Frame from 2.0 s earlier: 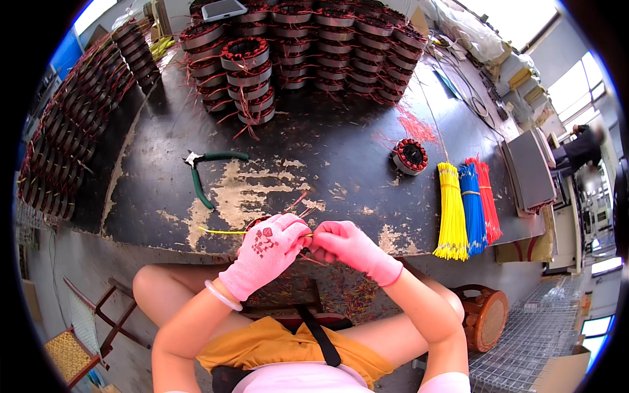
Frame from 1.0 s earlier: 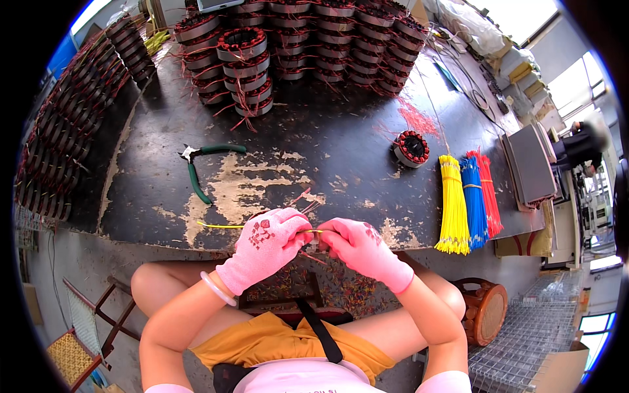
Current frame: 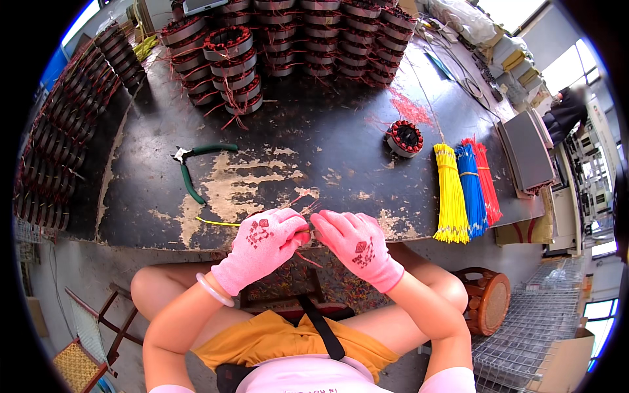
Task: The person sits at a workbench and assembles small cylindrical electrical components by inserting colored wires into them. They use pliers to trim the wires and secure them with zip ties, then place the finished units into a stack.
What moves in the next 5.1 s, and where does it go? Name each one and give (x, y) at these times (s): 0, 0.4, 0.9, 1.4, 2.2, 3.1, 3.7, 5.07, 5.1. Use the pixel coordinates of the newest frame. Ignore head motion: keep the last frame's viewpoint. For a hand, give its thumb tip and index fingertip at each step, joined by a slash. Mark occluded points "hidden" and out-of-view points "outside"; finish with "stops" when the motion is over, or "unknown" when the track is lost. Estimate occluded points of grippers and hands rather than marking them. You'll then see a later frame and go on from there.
ring stator with red windings: (265, 233) hidden hidden hidden (260, 241) (267, 242) (272, 243) hidden hidden
yellow lead wire: (237, 225) (235, 225) (236, 225) (227, 226) (273, 228) (246, 230) (226, 231) (234, 222) (234, 222)
blue lead wire: hidden hidden hidden hidden hidden (357, 277) (281, 207) (230, 240) (230, 240)
left hand: (301, 237)/(301, 230) (300, 237)/(302, 228) (303, 239)/(302, 231) (292, 243)/(297, 231) (266, 216)/(270, 201) (327, 261)/(340, 258) (277, 216)/(283, 198) (299, 231)/(299, 224) (299, 230)/(299, 224)
right hand: (319, 234)/(316, 218) (321, 231)/(323, 226) (320, 235)/(316, 214) (306, 241)/(305, 228) (466, 229)/(467, 247) (371, 302)/(397, 305) (295, 218)/(292, 214) (312, 236)/(310, 211) (312, 236)/(309, 211)

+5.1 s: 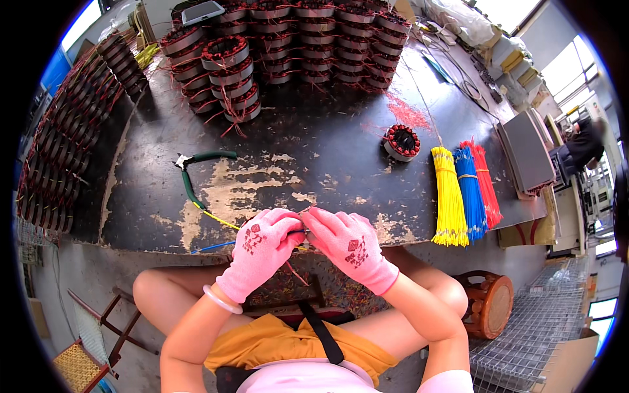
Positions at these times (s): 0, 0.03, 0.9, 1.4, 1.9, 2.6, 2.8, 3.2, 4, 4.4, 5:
yellow lead wire: (234, 227) (233, 227) (237, 228) (237, 228) (239, 227) (239, 229) (241, 227) (238, 227) (221, 220) (225, 224) (263, 241)
blue lead wire: (230, 244) (229, 244) (232, 244) (232, 243) (233, 243) (231, 244) (233, 242) (231, 244) (285, 239) (278, 233) (276, 231)
left hand: (297, 235)/(297, 228) (297, 235)/(297, 228) (298, 237)/(298, 231) (299, 239)/(300, 231) (300, 241)/(300, 235) (298, 246)/(297, 239) (299, 244)/(299, 236) (299, 244)/(299, 237) (278, 238)/(285, 223) (266, 233)/(277, 217) (261, 229)/(272, 214)
right hand: (311, 241)/(308, 216) (310, 241)/(307, 216) (314, 230)/(316, 218) (311, 234)/(317, 234) (313, 238)/(311, 241) (338, 252)/(346, 247) (316, 246)/(316, 227) (316, 242)/(317, 235) (314, 247)/(297, 232) (324, 234)/(316, 220) (493, 226)/(486, 231)

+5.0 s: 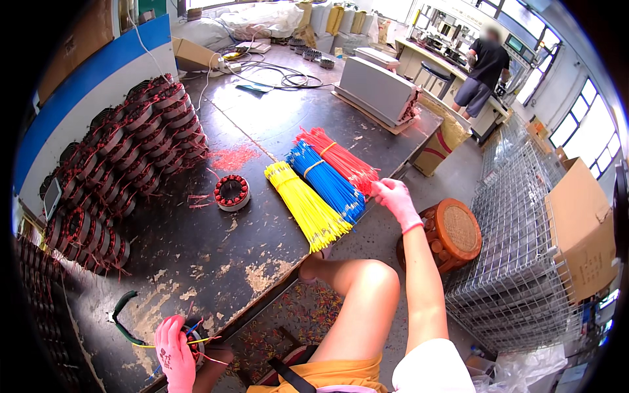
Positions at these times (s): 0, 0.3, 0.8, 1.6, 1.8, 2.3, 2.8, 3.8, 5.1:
yellow lead wire: (188, 343) (178, 347) (152, 348) (157, 334) (160, 336) (164, 334) stops
blue lead wire: (191, 330) (181, 335) (159, 364) (158, 351) stops
red lead wire: (362, 178) (298, 237) (161, 362) (156, 349) (159, 351) (164, 346) stops
left hand: (180, 335)/(179, 321) (198, 336)/(164, 321) (180, 329)/(168, 312) (192, 325)/(187, 318) (197, 327)/(190, 320) (202, 324)/(196, 319) (202, 324)/(196, 320) (204, 327)/(199, 322) (201, 329)/(196, 325)
right hand: (376, 182)/(375, 190) (318, 265)/(321, 269) (194, 318)/(198, 315) (199, 314)/(193, 310) (197, 314)/(193, 309) (211, 322)/(195, 305) (208, 322)/(204, 312) (209, 320)/(210, 317) (219, 320)/(205, 309)

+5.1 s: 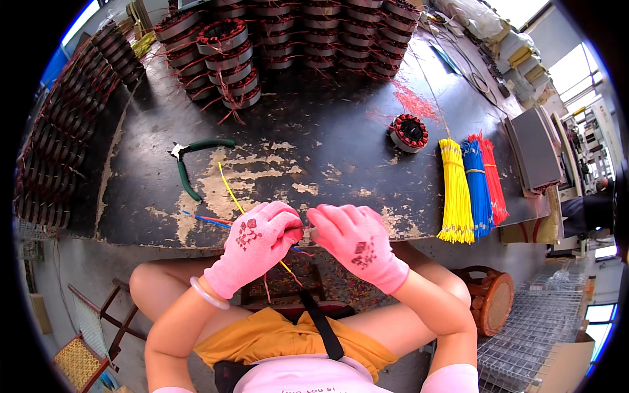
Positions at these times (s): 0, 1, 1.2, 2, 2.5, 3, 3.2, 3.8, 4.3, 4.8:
ring stator with red windings: hidden hidden hidden (268, 231) (269, 241) (267, 216) (261, 214) (258, 210) stops
green-handled cutting pliers: (188, 158) (188, 158) (188, 158) (188, 158) (184, 149) (352, 219) (339, 224) (331, 221) (334, 226) (331, 218)
yellow lead wire: (243, 211) (242, 212) (238, 205) (234, 199) (239, 198) (263, 211) (260, 210) (259, 207) (256, 204) (256, 203)
blue lead wire: (227, 226) (227, 228) (213, 226) (221, 220) (226, 217) (276, 211) (272, 208) (270, 207) (266, 198) (266, 197)
red lead wire: (229, 223) (229, 223) (216, 222) (290, 221) (284, 212) (278, 204) (272, 201) (271, 199) (267, 190) (267, 190)
left hand: (293, 232)/(293, 226) (294, 233)/(295, 225) (282, 235)/(286, 217) (283, 247)/(279, 209) (299, 265)/(284, 205) (277, 258)/(272, 185) (262, 247)/(270, 183) (258, 241)/(272, 181) (258, 239)/(261, 177) (260, 238)/(262, 176)
right hand: (316, 236)/(317, 216) (312, 234)/(307, 217) (314, 235)/(300, 219) (242, 180)/(258, 154) (186, 160)/(208, 147) (362, 228)/(335, 226) (346, 242)/(329, 239) (333, 228)/(323, 236) (340, 236)/(327, 242) (331, 229)/(327, 235)

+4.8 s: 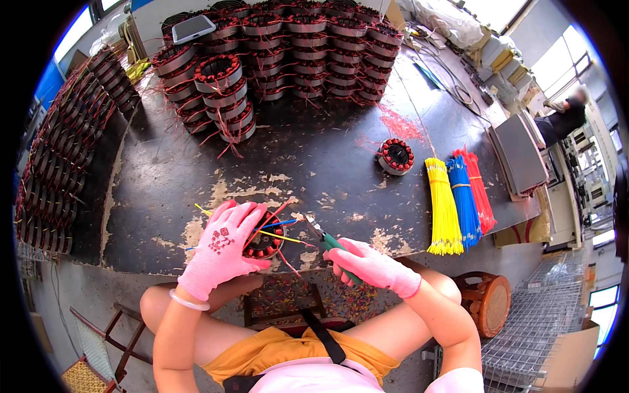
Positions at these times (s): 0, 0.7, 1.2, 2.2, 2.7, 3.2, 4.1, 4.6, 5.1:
ring stator with red windings: (260, 235) (258, 234) (250, 231) (203, 238) (143, 243) (94, 250) (87, 228) (89, 241) (89, 241)
ring stator with red windings: (395, 157) (395, 157) (395, 157) (395, 157) (395, 157) (395, 157) (398, 168) (354, 181) (294, 229)
green-handled cutting pliers: (328, 242) (325, 245) (333, 250) (306, 212) (207, 187) stops
yellow lead wire: (259, 232) (251, 230) (244, 228) (197, 237) (142, 235) (90, 249) (87, 225) (85, 239) (85, 239)
blue lead wire: (268, 226) (263, 220) (250, 213) (211, 222) (146, 229) (97, 237) hidden hidden hidden
red lead wire: (268, 219) (259, 215) (243, 217) (205, 222) (140, 230) (93, 237) hidden hidden hidden
left hand: (264, 263)/(264, 206) (267, 260)/(252, 205) (271, 249)/(231, 210) (231, 254)/(193, 213) (160, 257)/(132, 224) (118, 253)/(87, 232) (96, 233)/(75, 217) (220, 271)/(208, 236) (302, 250)/(304, 224)
right hand: (330, 252)/(325, 257) (327, 252)/(319, 262) (335, 254)/(321, 267) (301, 235)/(312, 211) (251, 270)/(238, 231) (295, 206)/(291, 173) (375, 181)/(387, 151) (349, 207)/(348, 197) (422, 230)/(436, 230)

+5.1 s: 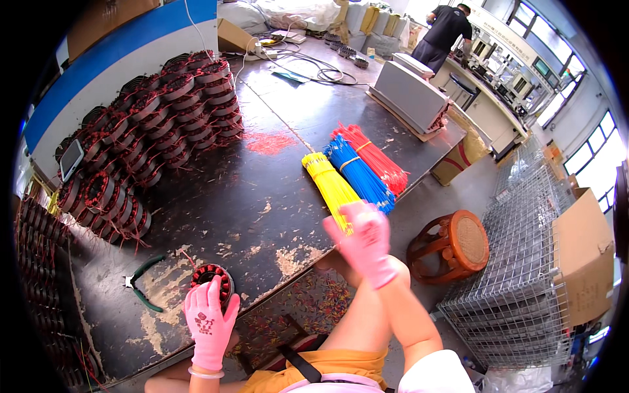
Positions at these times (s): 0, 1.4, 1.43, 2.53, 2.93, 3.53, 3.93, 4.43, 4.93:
ring stator with red windings: (211, 286) (194, 304) (194, 304) (204, 310) (205, 317) (194, 314) stops
yellow lead wire: hidden (181, 297) (160, 317) (183, 325) stops
left hand: (229, 299)/(215, 278) (220, 328)/(206, 313) (220, 328)/(207, 314) (203, 294)/(201, 279) (214, 299)/(212, 289) (223, 302)/(218, 293) stops
right hand: (322, 228)/(336, 220) (247, 306)/(243, 299) (234, 317)/(228, 310) (212, 281)/(218, 288) (234, 294)/(230, 291) (229, 286)/(224, 283) (237, 293)/(231, 275) (234, 292)/(238, 292) (229, 289)/(229, 277)

